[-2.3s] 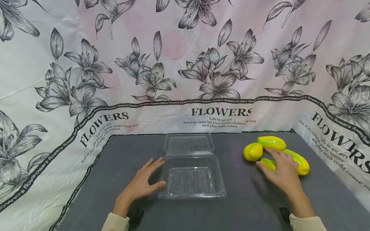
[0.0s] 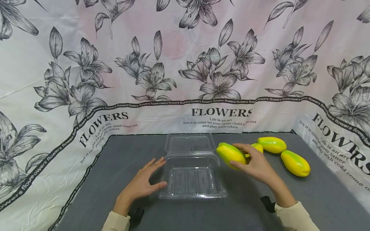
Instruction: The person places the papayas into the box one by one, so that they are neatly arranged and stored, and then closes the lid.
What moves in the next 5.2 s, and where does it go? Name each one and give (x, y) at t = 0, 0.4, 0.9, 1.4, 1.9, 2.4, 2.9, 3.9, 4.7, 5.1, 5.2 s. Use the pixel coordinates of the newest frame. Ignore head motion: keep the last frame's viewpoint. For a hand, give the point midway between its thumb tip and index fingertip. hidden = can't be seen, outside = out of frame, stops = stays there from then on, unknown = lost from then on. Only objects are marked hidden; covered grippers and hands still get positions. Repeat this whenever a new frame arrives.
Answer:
yellow-green papaya: (231, 155) (217, 154) (202, 153) (189, 151) (181, 160) (178, 165) stops
right hand: (233, 153) (219, 151) (205, 151) (192, 149) (184, 158) (180, 163) (182, 164) (181, 164) (182, 164) (190, 158) (193, 158)

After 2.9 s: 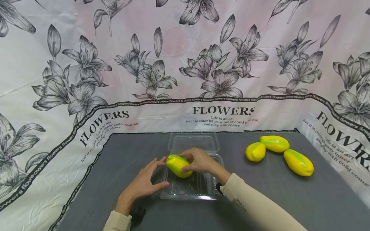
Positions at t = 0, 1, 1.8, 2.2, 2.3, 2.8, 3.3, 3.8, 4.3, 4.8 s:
right hand: (183, 163) (182, 163) (183, 163) (191, 158) (194, 157) (211, 151) (238, 148) (271, 146) (294, 148) (301, 153)

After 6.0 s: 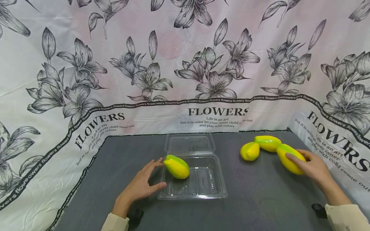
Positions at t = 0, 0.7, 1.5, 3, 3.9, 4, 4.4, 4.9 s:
yellow-green papaya: (291, 159) (257, 146) (231, 149) (180, 177) (175, 184) stops
right hand: (294, 151) (259, 140) (231, 144) (182, 172) (177, 181) (177, 181) (178, 181) (183, 178)

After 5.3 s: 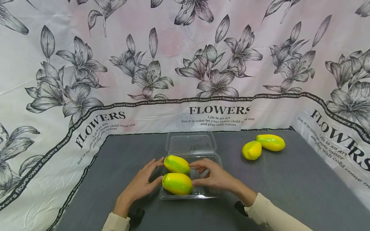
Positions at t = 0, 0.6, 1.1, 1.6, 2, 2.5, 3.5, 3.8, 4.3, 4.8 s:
right hand: (193, 173) (208, 163) (224, 157) (243, 152) (256, 149) (265, 148) (278, 142) (281, 141) (276, 138) (271, 136)

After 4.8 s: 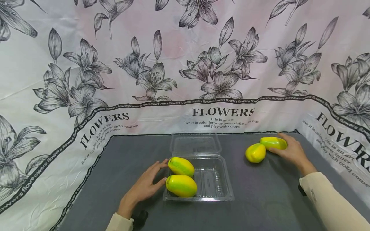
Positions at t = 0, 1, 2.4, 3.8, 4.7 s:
yellow-green papaya: (273, 144) (275, 147) (274, 140) (240, 145) (225, 156)
right hand: (275, 139) (276, 143) (276, 136) (243, 142) (229, 154)

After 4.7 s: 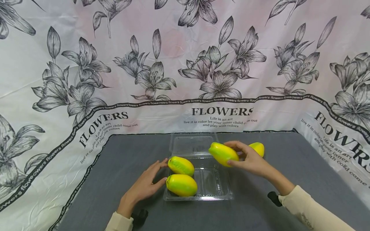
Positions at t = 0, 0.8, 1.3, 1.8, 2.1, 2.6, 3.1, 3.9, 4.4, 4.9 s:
yellow-green papaya: (224, 155) (213, 161) (208, 167) stops
right hand: (228, 153) (217, 159) (212, 166) (211, 168) (211, 168) (211, 167) (213, 165) (236, 153) (254, 147) (257, 147)

